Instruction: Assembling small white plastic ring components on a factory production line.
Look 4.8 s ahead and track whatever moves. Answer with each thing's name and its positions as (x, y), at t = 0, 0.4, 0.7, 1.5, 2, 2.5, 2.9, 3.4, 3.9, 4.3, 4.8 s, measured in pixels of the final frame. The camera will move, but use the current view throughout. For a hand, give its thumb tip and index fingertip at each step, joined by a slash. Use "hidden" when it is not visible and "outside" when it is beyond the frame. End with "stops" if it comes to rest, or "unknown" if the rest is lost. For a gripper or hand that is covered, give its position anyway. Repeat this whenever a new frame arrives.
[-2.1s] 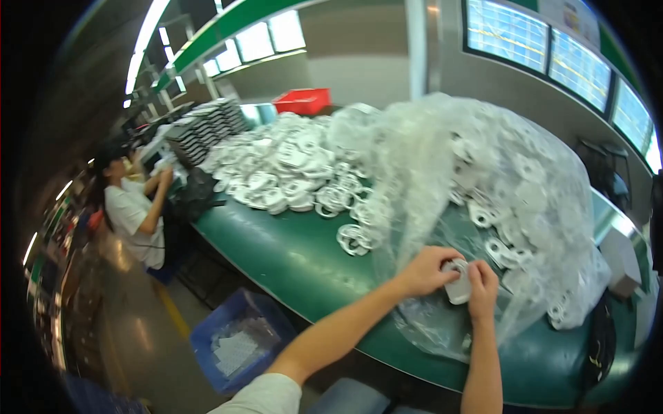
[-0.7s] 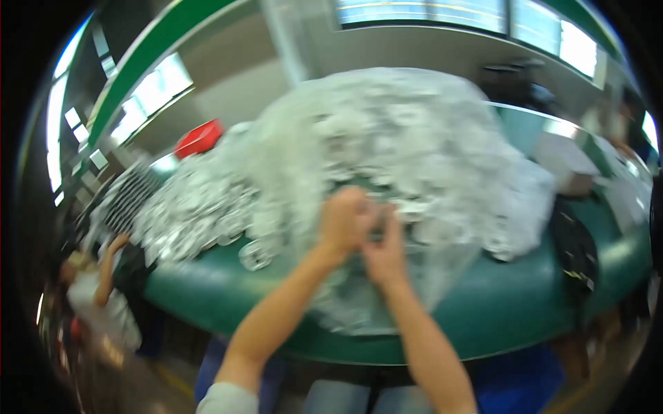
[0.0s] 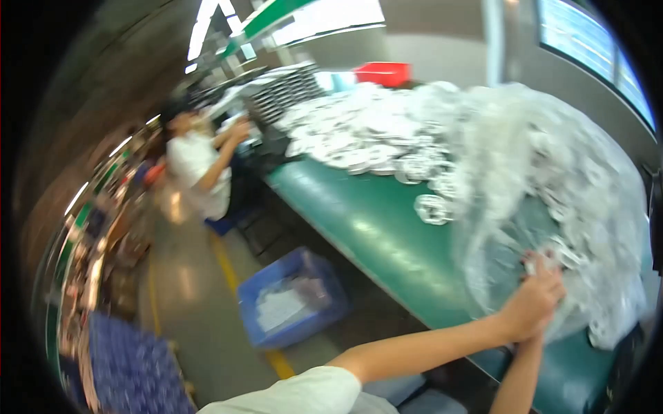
white plastic plate with round hole: (537, 265) (522, 249) (517, 245) (520, 249) (521, 247) (521, 260) (517, 255) stops
small white plastic insert ring: hidden hidden hidden (594, 310) (524, 235) (525, 250) (521, 245) stops
white C-shaped plastic ring: hidden hidden hidden hidden hidden hidden hidden (419, 154) (513, 220) (523, 240) (522, 240)
left hand: (550, 299)/(555, 285) (577, 329)/(583, 323) (576, 326)/(577, 321) (583, 323)/(583, 316) (511, 243)/(522, 238) (507, 262)/(527, 248) (400, 187)/(401, 183) (417, 168)/(417, 160) (508, 217)/(508, 217) (512, 235)/(512, 237) (512, 238)/(511, 239)
right hand: (535, 262)/(537, 253) (518, 249)/(519, 245) (511, 251)/(516, 241) (515, 258)/(522, 241) (512, 256)/(519, 237) (527, 251)/(523, 244) (526, 247)/(519, 241) (527, 248)/(520, 242) (531, 246)/(519, 240) (539, 246)/(519, 240) (531, 247)/(521, 239)

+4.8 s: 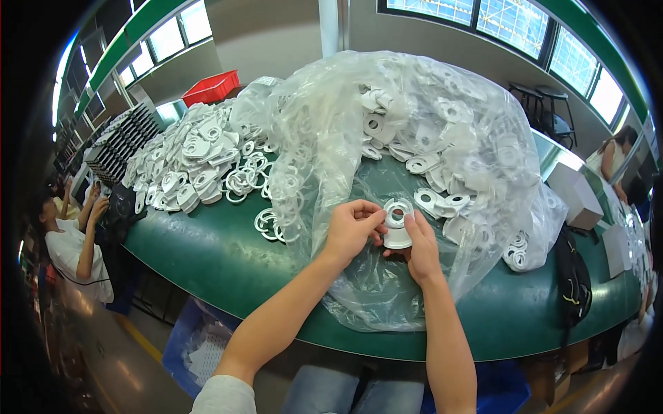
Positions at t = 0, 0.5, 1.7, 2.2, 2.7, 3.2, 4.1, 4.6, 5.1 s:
white plastic plate with round hole: (398, 225) (400, 225) (398, 230) (389, 241) (395, 233) (395, 234) (195, 221) hidden hidden
small white plastic insert ring: (398, 213) (400, 214) (398, 220) (388, 230) (392, 223) (392, 224) (187, 217) hidden hidden
white C-shaped plastic ring: (397, 210) (400, 212) (398, 216) (389, 227) (391, 220) (393, 220) (185, 215) hidden hidden
left hand: (384, 213)/(383, 213) (385, 215)/(383, 215) (384, 217)/(389, 214) (386, 218)/(389, 216) (389, 227)/(393, 205) (383, 218)/(392, 210) (181, 215)/(182, 211) (195, 161)/(197, 156) (281, 217)/(276, 209)
right hand: (409, 214)/(395, 209) (401, 223)/(395, 211) (411, 213)/(393, 219) (397, 222)/(389, 236) (414, 213)/(390, 225) (400, 236)/(388, 220) (410, 218)/(397, 225) (409, 223)/(399, 226) (397, 227)/(390, 229)

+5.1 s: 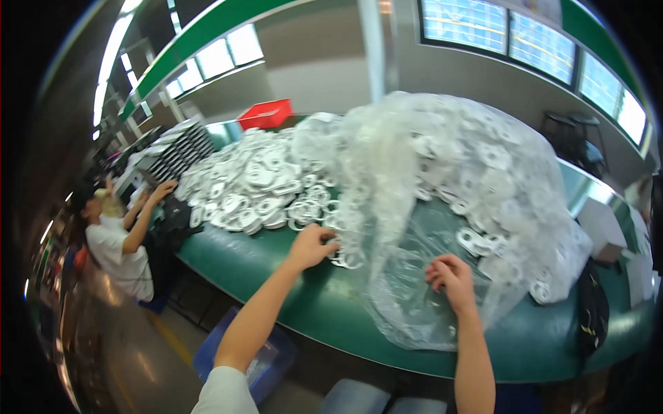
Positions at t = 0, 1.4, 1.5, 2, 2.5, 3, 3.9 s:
white plastic plate with round hole: (471, 241) (433, 262) (434, 262) (430, 258) (427, 262) (438, 268) (436, 269)
small white plastic insert ring: hidden hidden hidden hidden (550, 274) (448, 262) (440, 260)
left hand: (337, 246)/(332, 238) (425, 259)/(425, 259) (424, 260)/(424, 260) (421, 266)/(425, 252) (426, 270)/(430, 251) (430, 272)/(434, 257) (430, 265)/(432, 259)
right hand: (439, 261)/(433, 263) (539, 276)/(540, 268) (539, 276)/(541, 269) (543, 276)/(544, 275) (551, 270)/(552, 272) (465, 260)/(462, 262) (441, 265)/(439, 259)

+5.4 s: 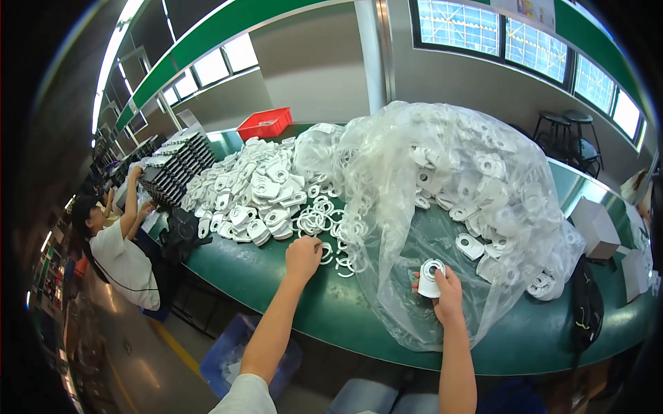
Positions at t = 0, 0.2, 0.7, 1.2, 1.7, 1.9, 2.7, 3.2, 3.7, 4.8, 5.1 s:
white C-shaped plastic ring: hidden hidden (315, 242) (388, 252) (427, 286) (430, 288) (415, 260) (424, 265) (428, 266) stops
left hand: (321, 246)/(318, 245) (316, 237)/(315, 235) (317, 245)/(312, 241) (389, 261)/(390, 253) (420, 288)/(424, 274) (425, 292)/(431, 276) (412, 272)/(414, 263) (412, 281)/(426, 275) (413, 286)/(428, 278) (417, 267)/(419, 266) (419, 267)/(421, 265)

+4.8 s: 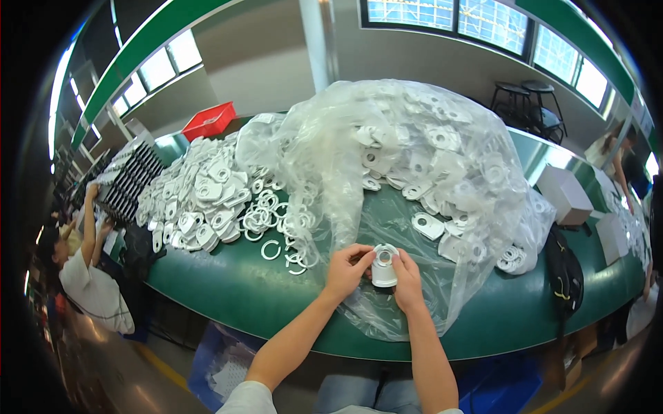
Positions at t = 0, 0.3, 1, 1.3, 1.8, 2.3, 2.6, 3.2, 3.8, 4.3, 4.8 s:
left hand: (374, 253)/(376, 252) (376, 253)/(378, 251) (376, 253)/(381, 248) (378, 255)/(382, 246) (379, 258)/(380, 255) (375, 255)/(376, 253) (379, 263)/(376, 257) (380, 261)/(381, 241) (368, 256)/(372, 239) (157, 208)/(154, 203) (377, 235)/(381, 228)
right hand: (396, 254)/(384, 250) (400, 253)/(387, 253) (397, 251)/(384, 259) (393, 253)/(383, 257) (389, 257)/(381, 265) (388, 260)/(378, 261) (386, 263)/(382, 263) (396, 257)/(388, 248) (400, 254)/(393, 244) (392, 252)/(382, 250) (389, 262)/(381, 254)

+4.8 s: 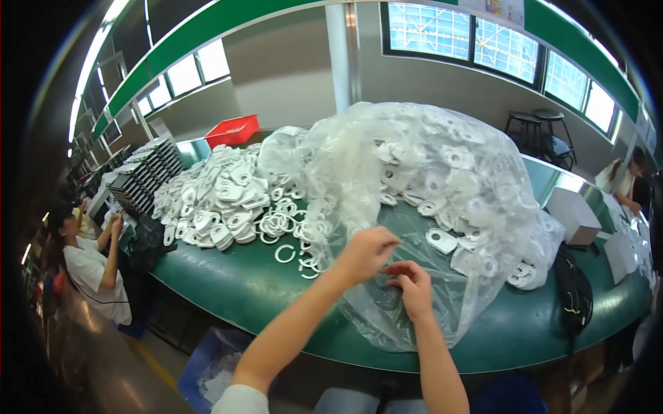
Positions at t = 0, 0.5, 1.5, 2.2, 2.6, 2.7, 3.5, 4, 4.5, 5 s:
white plastic plate with round hole: (441, 240) (443, 236) (398, 259) (405, 263) (405, 267) stops
small white plastic insert ring: hidden hidden (515, 254) (401, 252) (405, 257) stops
white C-shaped plastic ring: (285, 254) (285, 254) (285, 254) (285, 254) (285, 254) (298, 253) (398, 243) (402, 253) stops
left hand: (389, 246)/(393, 240) (438, 237)/(432, 234) (498, 271)/(512, 266) (386, 283)/(402, 257) (368, 280)/(383, 260) (308, 258)/(311, 251) (380, 242)/(384, 233) (391, 251)/(393, 247) stops
right hand: (399, 275)/(392, 267) (407, 266)/(400, 261) (400, 259)/(394, 248) (403, 265)/(402, 250) (413, 259)/(407, 253) (410, 259)/(404, 253) (423, 256)/(401, 253) (421, 256)/(400, 253) (402, 265)/(401, 253) (402, 267)/(402, 253)

